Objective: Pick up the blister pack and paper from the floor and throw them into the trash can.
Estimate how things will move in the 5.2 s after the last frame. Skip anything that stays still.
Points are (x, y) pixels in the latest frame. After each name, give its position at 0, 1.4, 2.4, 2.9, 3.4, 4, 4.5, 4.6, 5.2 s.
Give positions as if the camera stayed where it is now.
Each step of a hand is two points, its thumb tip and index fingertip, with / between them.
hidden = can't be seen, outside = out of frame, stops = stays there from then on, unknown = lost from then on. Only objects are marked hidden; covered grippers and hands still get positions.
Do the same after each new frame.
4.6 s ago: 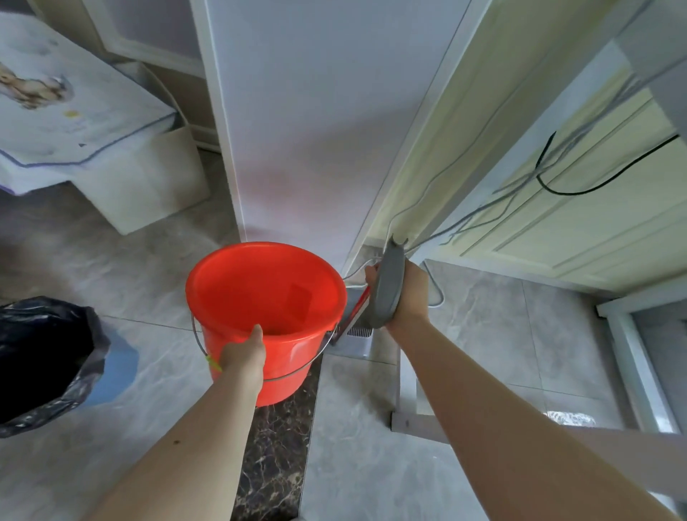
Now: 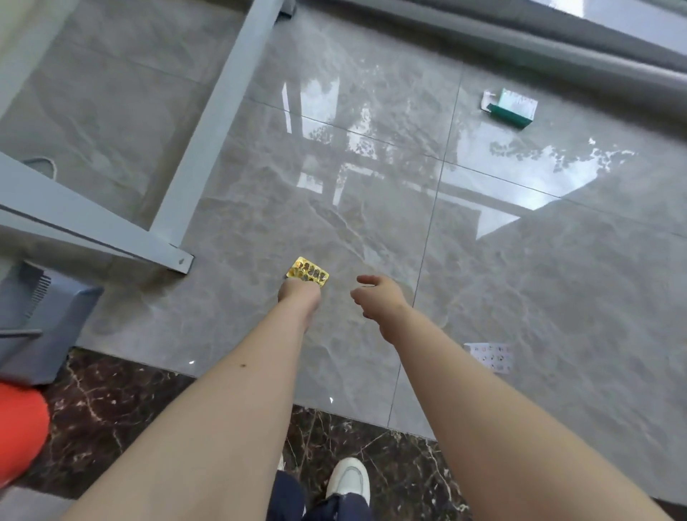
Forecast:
gold blister pack: (308, 272) (308, 268) (422, 287) (523, 382) (558, 396) (522, 381) (496, 358) (500, 358) (570, 315)
white printed paper: (489, 358) (489, 358) (489, 358) (489, 358) (489, 358) (489, 358) (488, 363) (492, 365) (551, 319)
left hand: (312, 291)/(311, 286) (303, 274)/(297, 285) (407, 282)/(409, 288) (502, 365)/(497, 366) (525, 376)/(522, 376) (484, 369)/(480, 364) (466, 351)/(466, 347) (464, 349)/(473, 348) (511, 309)/(512, 288)
right hand: (357, 295)/(357, 280) (317, 278)/(321, 268) (420, 303)/(420, 304) (521, 397)/(515, 394) (561, 407)/(559, 411) (519, 387)/(522, 390) (495, 364)/(495, 365) (499, 367)/(498, 367) (568, 328)/(577, 332)

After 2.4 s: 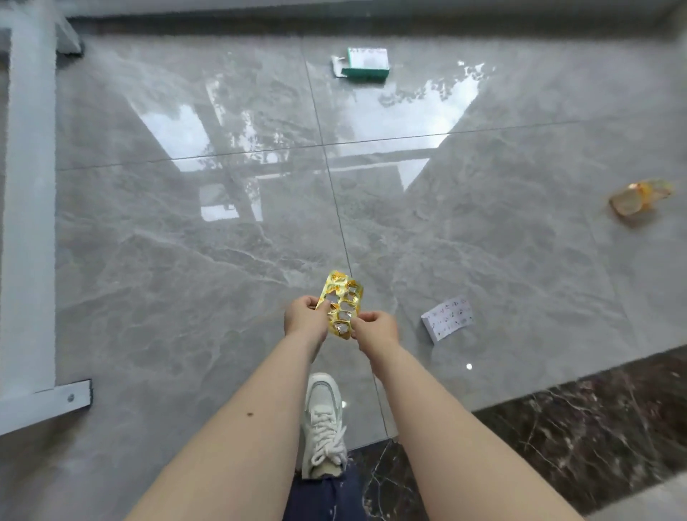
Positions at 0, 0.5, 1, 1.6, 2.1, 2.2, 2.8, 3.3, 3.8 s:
gold blister pack: (340, 303) (480, 347) (520, 334) (485, 329) (455, 315) (458, 315) (493, 261) (377, 234) (280, 282)
white printed paper: (447, 319) (447, 319) (447, 319) (447, 319) (451, 323) (455, 324) (479, 271) (369, 260) (290, 320)
left hand: (326, 301)/(329, 309) (455, 337)/(453, 338) (484, 329)/(482, 328) (448, 334)/(444, 330) (426, 322)/(426, 317) (423, 322)/(431, 316) (438, 280)/(431, 255) (347, 236)/(332, 210) (261, 289)/(274, 280)
right hand: (348, 319)/(349, 319) (486, 362)/(479, 360) (527, 342)/(527, 346) (485, 335)/(489, 337) (457, 321)/(458, 322) (462, 322)/(461, 323) (498, 271)/(507, 273) (399, 231)/(398, 229) (297, 249)/(288, 252)

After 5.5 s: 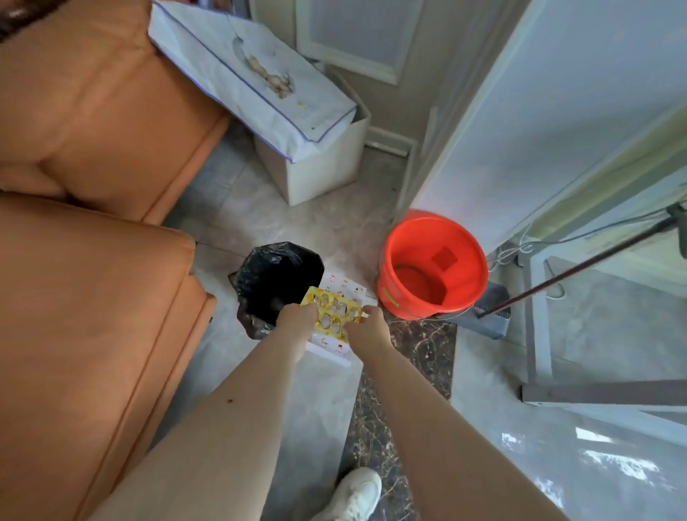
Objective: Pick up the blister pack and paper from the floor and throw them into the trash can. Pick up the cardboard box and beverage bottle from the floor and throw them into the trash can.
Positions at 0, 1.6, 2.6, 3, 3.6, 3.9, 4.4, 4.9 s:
gold blister pack: (332, 313) (284, 265) hidden hidden hidden hidden hidden hidden
left hand: (309, 317)/(312, 322) (293, 277)/(293, 275) unknown
right hand: (353, 328)/(362, 305) (316, 286)/(313, 288) outside outside outside outside outside outside

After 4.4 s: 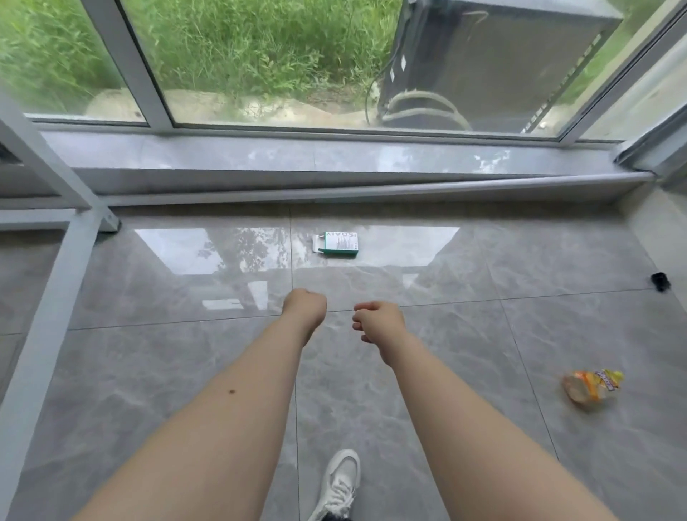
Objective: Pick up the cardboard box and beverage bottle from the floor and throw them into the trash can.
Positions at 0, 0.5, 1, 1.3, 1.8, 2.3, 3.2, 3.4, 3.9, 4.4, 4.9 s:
white and teal cardboard box: (338, 244) (338, 244) (338, 244) (338, 244) (338, 244) (340, 244) (364, 223) (383, 226) (458, 281) (581, 367) (669, 428)
left hand: (315, 304)/(322, 302) (347, 233)/(353, 231) (336, 198)/(334, 202) (334, 201)/(327, 202) (338, 216)/(330, 217) (335, 236)/(321, 237) (354, 205)/(353, 208) (372, 206)/(375, 209) (455, 249)/(458, 258) (598, 336)/(589, 336) (676, 390)/(658, 379)
right hand: (362, 317)/(352, 309) (391, 242)/(381, 237) (374, 198)/(366, 202) (366, 201)/(364, 209) (359, 214)/(357, 216) (352, 231)/(353, 233) (382, 223)/(391, 221) (397, 227)/(411, 224) (462, 284)/(472, 290) (591, 371)/(597, 385) (683, 428)/outside

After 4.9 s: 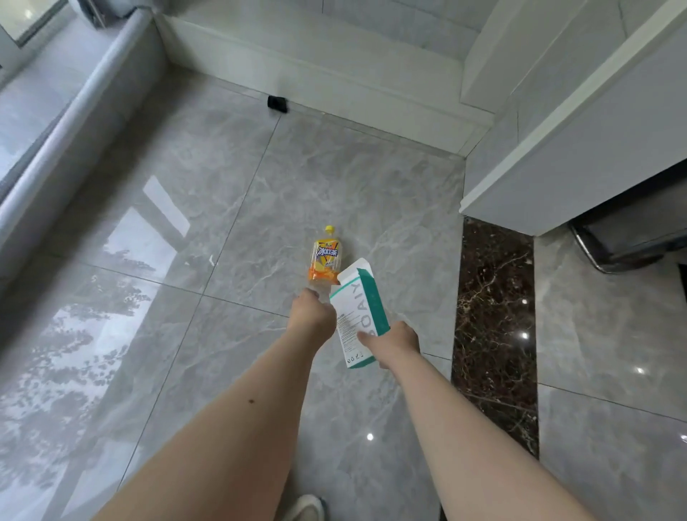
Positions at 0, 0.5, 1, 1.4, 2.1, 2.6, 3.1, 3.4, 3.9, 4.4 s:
white and teal cardboard box: (360, 316) (358, 252) (359, 251) (361, 249) (356, 259) (369, 254) (342, 213) (311, 191) (239, 168) (98, 315)
plastic iced tea bottle with yellow cap: (325, 262) (325, 262) (325, 262) (325, 262) (331, 261) (343, 256) (311, 217) (276, 199) (203, 191) (83, 374)
left hand: (325, 302)/(314, 293) (318, 245)/(312, 243) (315, 254)/(306, 254) (328, 251)/(318, 253) (345, 256)/(319, 259) (358, 246)/(326, 256) (327, 207)/(297, 220) (293, 183)/(265, 203) (219, 165)/(188, 203) (78, 348)/(51, 430)
right hand: (357, 331)/(380, 331) (352, 261)/(375, 267) (352, 261)/(371, 264) (354, 262)/(371, 262) (352, 271)/(361, 269) (363, 269)/(374, 267) (335, 232)/(347, 230) (309, 212)/(320, 207) (242, 191)/(255, 184) (129, 350)/(136, 326)

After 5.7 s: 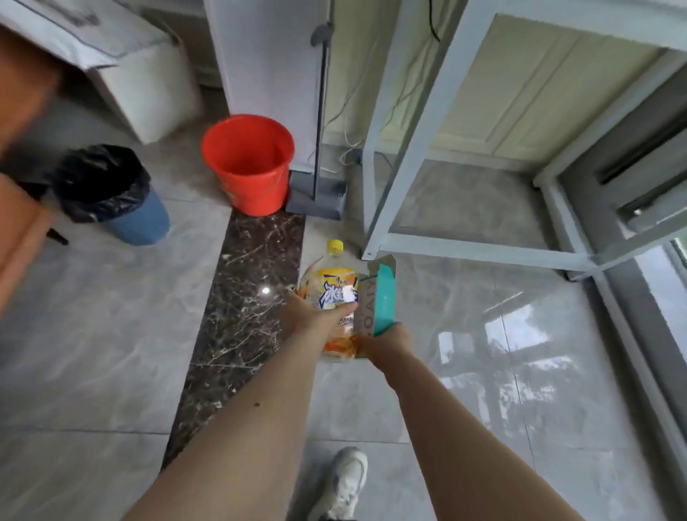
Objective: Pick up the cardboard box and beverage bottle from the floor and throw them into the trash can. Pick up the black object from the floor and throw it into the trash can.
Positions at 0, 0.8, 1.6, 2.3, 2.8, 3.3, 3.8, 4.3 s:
white and teal cardboard box: (377, 303) (235, 190) (136, 178) (136, 194) (134, 186) (134, 186) (134, 186) hidden
plastic iced tea bottle with yellow cap: (332, 301) (206, 212) (115, 203) (116, 215) (115, 195) (115, 195) (115, 195) hidden
left hand: (357, 299)/(298, 291) (194, 170)/(157, 197) (61, 150)/(41, 177) (70, 155)/(61, 181) (89, 143)/(94, 158) (116, 136)/(119, 149) (219, 207)/(225, 218) (317, 437)/(314, 434)
right hand: (354, 325)/(375, 326) (201, 198)/(234, 190) (89, 157)/(113, 154) (105, 160)/(123, 157) (103, 146)/(120, 149) (125, 143)/(147, 151) (227, 232)/(246, 244) (318, 497)/(337, 509)

